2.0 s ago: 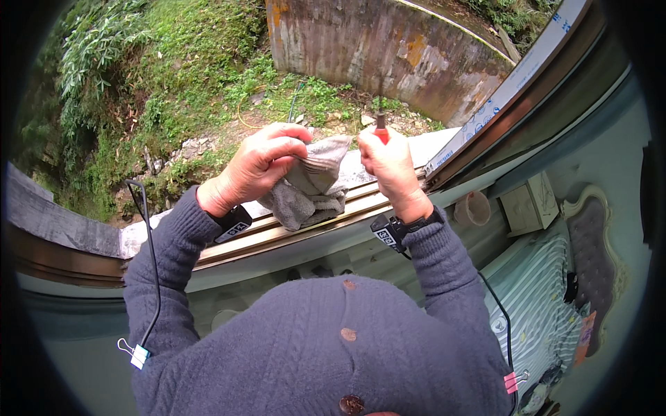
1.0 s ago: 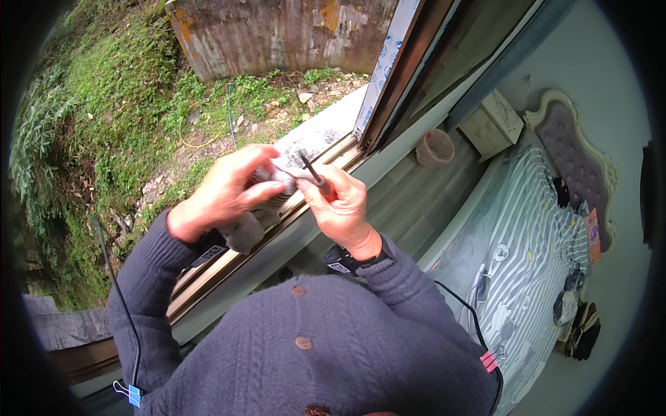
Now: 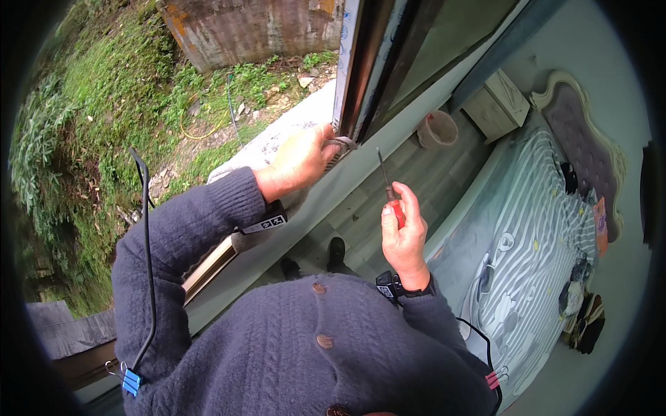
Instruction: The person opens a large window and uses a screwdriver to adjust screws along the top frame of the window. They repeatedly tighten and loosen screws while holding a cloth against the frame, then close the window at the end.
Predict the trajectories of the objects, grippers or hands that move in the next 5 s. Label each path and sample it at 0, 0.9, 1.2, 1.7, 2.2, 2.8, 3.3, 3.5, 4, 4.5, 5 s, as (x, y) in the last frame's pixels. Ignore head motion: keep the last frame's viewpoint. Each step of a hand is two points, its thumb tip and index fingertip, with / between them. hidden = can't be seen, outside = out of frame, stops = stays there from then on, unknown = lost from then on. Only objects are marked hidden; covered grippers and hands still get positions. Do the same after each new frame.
grey cloth: (289, 200) (295, 204) (297, 202) (296, 203) (299, 205) (274, 230) stops
red-handled screwdriver: (391, 192) (374, 165) (378, 170) (366, 153) (352, 144) (346, 138) (340, 133) (337, 131) (365, 153) (365, 148) (359, 146)
left hand: (336, 150)/(331, 144) (338, 152)/(335, 143) (340, 150)/(337, 141) (343, 153)/(336, 146) (345, 157)/(346, 156) (334, 151)/(342, 148) (338, 150)/(345, 141) (344, 154)/(349, 143) (344, 151)/(342, 154) (344, 156)/(342, 158) (346, 158)/(341, 160)
right hand: (386, 207)/(394, 186) (377, 181)/(374, 166) (387, 184)/(380, 171) (376, 169)/(372, 162) (358, 145)/(356, 140) (342, 151)/(341, 147) (335, 148)/(337, 144) (342, 145)/(347, 141) (372, 156)/(374, 153) (379, 149)/(378, 148) (368, 147)/(367, 146)

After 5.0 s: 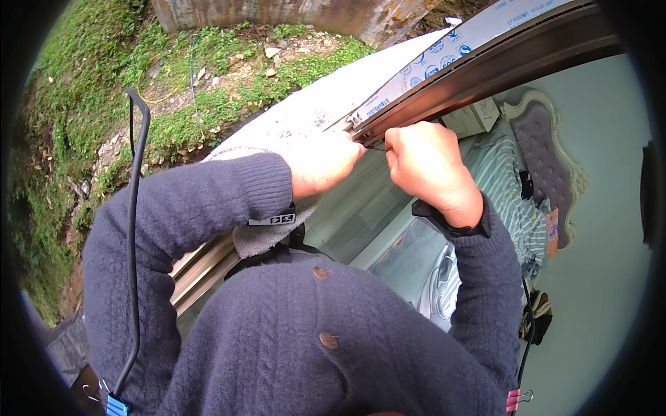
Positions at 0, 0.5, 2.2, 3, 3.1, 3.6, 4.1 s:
grey cloth: (271, 231) (270, 226) (276, 214) (289, 203) (289, 202) (251, 215) (242, 185)
red-handled screwdriver: (386, 150) hidden (390, 212) (368, 181) (367, 179) hidden hidden
left hand: (362, 156)/(349, 155) (343, 159)/(349, 155) (333, 155)/(341, 149) (344, 152)/(337, 147) (344, 154)/(336, 147) (346, 151)/(338, 136) (330, 123)/(322, 126)
right hand: (396, 153)/(394, 151) (369, 148)/(370, 143) (394, 223)/(396, 212) (369, 204)/(371, 192) (366, 203)/(370, 195) (337, 180)/(342, 174) (318, 165)/(330, 159)

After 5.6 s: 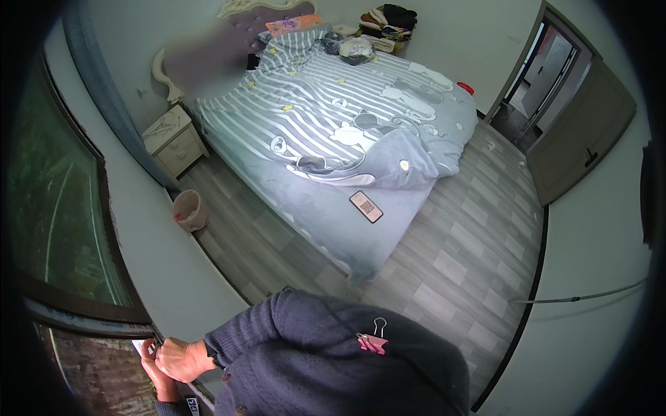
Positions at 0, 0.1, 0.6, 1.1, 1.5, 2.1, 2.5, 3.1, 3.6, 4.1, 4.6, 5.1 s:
grey cloth: hidden hidden (201, 406) (220, 400) (217, 404) (205, 403) (210, 389) (219, 389) (219, 385) (220, 382) (216, 385) (227, 390)
left hand: (153, 347)/(155, 339) (153, 347)/(154, 340) (149, 347)/(158, 341) (166, 343)/(169, 338) (166, 346)/(165, 341) (160, 347)/(161, 341) (172, 346)/(165, 338) (175, 346)/(169, 335) (177, 343)/(172, 333) (177, 343)/(172, 333) (172, 342)/(171, 336) (173, 345)/(172, 339)
right hand: (178, 368)/(180, 364) (177, 367)/(179, 362) (165, 365)/(162, 359) (173, 378)/(177, 373) (177, 382)/(181, 378) (173, 376)/(179, 372) (184, 374)/(184, 372) (180, 374)/(179, 373) (175, 367)/(174, 366) (179, 366)/(178, 365) (177, 364)/(177, 363) (180, 371)/(178, 370)

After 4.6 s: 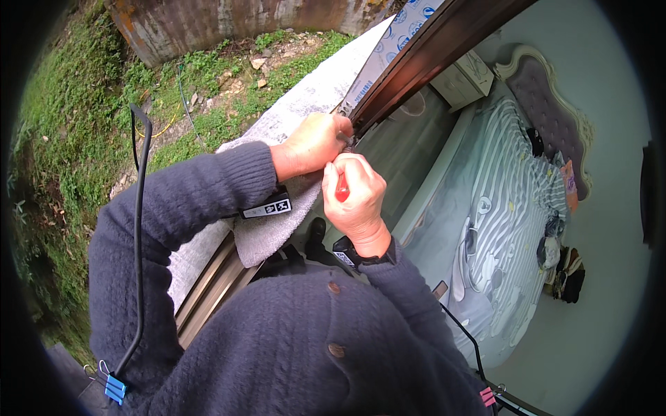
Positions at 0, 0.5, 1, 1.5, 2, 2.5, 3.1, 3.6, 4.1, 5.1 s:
grey cloth: (286, 203) (281, 215) (280, 199) (267, 222) (265, 217) (271, 207) (270, 207) (273, 208) stops
red-handled screwdriver: (342, 183) (348, 195) (338, 189) (350, 205) (349, 187) (342, 184) (358, 179) (352, 178) (353, 185) (352, 178)
left hand: (341, 144)/(346, 139) (336, 143)/(340, 140) (325, 156)/(320, 145) (319, 181)/(334, 157) (323, 177)/(333, 160) (326, 177)/(347, 144) (332, 174)/(347, 146) (334, 176)/(349, 144) (335, 175)/(352, 143) (327, 176)/(343, 156)
right hand: (331, 166)/(337, 170) (329, 176)/(338, 181) (323, 172)/(331, 175) (332, 185)/(342, 190) (330, 171)/(341, 172) (329, 167)/(336, 170) (342, 161)/(349, 166) (338, 159)/(344, 164) (334, 171)/(342, 168) (337, 163)/(342, 163)

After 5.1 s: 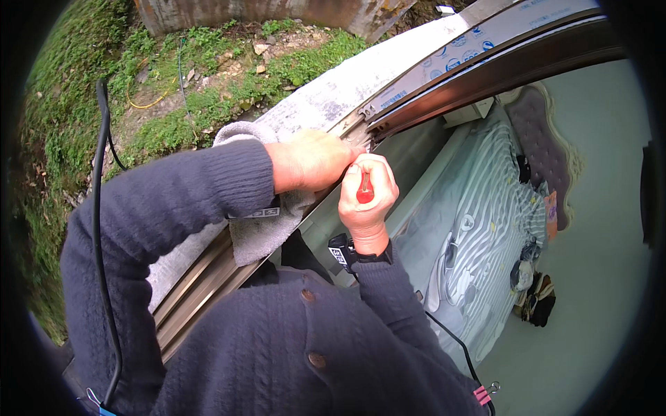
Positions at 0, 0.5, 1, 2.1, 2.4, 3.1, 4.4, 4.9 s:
grey cloth: (276, 206) (274, 208) (274, 208) (273, 212) (273, 213) (271, 210) (247, 173) (246, 172)
red-handled screwdriver: (366, 183) (390, 196) (357, 183) (385, 172) (373, 181) (367, 178) (377, 182) (406, 155)
left hand: (337, 176)/(355, 159) (338, 170)/(363, 153) (339, 174)/(354, 154) (339, 170)/(358, 152) (339, 170)/(357, 153) (344, 175)/(358, 151) (326, 190)/(337, 176) (322, 190)/(321, 187)
right hand: (354, 166)/(359, 167) (377, 198)/(384, 193) (355, 179)/(357, 175) (368, 174)/(383, 158) (368, 180)/(368, 170) (363, 179)/(362, 169) (372, 195)/(370, 187) (402, 148)/(397, 143)

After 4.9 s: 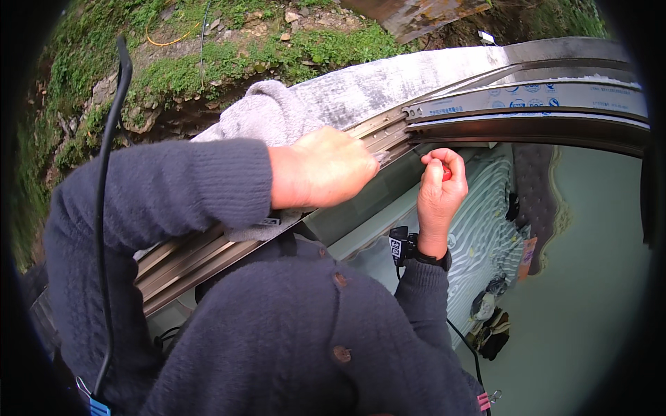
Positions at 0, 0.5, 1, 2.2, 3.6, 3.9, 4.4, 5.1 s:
grey cloth: (273, 135) (285, 189) (286, 191) (285, 187) (278, 163) (270, 157) (267, 160) (304, 170)
red-handled screwdriver: (439, 167) (440, 155) (437, 142) (466, 173) (369, 173) (346, 165) (372, 211) (418, 222)
left hand: (350, 178)/(348, 174) (371, 168)/(365, 162) (373, 167)/(363, 164) (359, 167)/(363, 161) (322, 134)/(330, 131) (322, 137)/(328, 130) (323, 133)/(323, 131) (347, 136)/(343, 129)
right hand: (437, 159)/(434, 153) (451, 154)/(447, 150) (431, 137)/(428, 134) (474, 181)/(474, 173) (362, 192)/(372, 165) (328, 197)/(349, 165) (370, 226)/(375, 211) (409, 236)/(415, 214)

